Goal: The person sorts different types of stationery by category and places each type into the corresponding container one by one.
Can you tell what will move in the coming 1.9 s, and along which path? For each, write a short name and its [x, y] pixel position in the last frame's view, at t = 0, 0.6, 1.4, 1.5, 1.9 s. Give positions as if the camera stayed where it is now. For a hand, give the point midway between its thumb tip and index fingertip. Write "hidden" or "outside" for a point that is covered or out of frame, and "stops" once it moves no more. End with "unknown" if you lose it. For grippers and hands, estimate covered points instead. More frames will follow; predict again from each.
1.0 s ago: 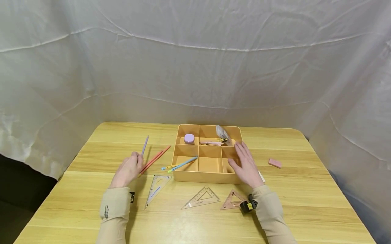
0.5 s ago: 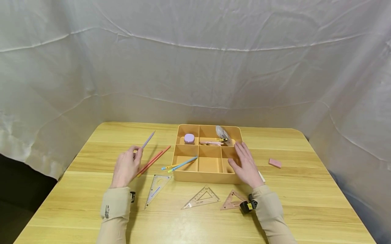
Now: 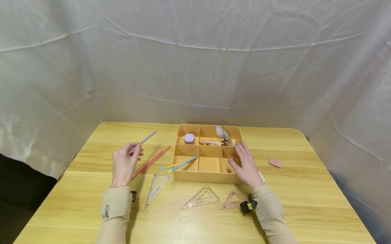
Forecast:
purple pencil: [142, 142] [145, 141] [160, 147] [162, 148] [167, 153]
left hand: [142, 145] [145, 144] [158, 150] [160, 151] [166, 153]

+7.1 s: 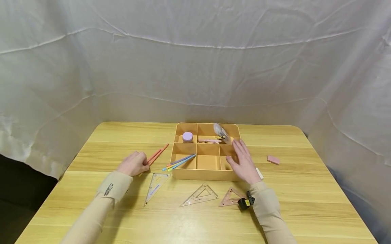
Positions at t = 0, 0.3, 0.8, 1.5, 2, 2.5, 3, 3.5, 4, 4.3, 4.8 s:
red pencil: [153, 160] [155, 159] [159, 153] [169, 152] [173, 157] [175, 158] [176, 160] stops
left hand: [148, 168] [150, 168] [153, 164] [159, 161] [165, 164] [170, 163] [172, 163] [164, 158] [140, 163] [139, 167] [139, 170]

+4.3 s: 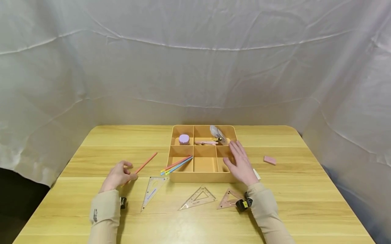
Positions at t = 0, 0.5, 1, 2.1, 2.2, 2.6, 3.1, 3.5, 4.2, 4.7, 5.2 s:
red pencil: [140, 169] [140, 169] [140, 168] [130, 150] [131, 147] [139, 143] [147, 146] [157, 156] [167, 159] [171, 161] [174, 163]
left hand: [135, 171] [135, 174] [135, 174] [129, 160] [129, 157] [132, 151] [141, 150] [153, 158] [163, 160] [166, 162] [163, 166]

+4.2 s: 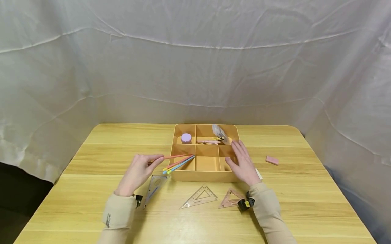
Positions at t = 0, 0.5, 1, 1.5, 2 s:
red pencil: [169, 157] [173, 159] [176, 162] stops
left hand: [165, 159] [168, 160] [165, 165] [164, 156] [173, 151]

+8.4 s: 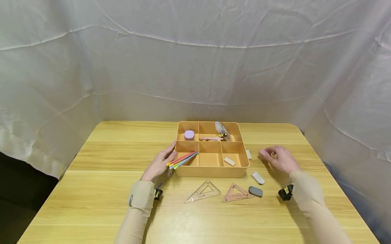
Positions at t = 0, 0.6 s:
pink eraser: [265, 152] [248, 147]
right hand: [263, 152] [247, 148]

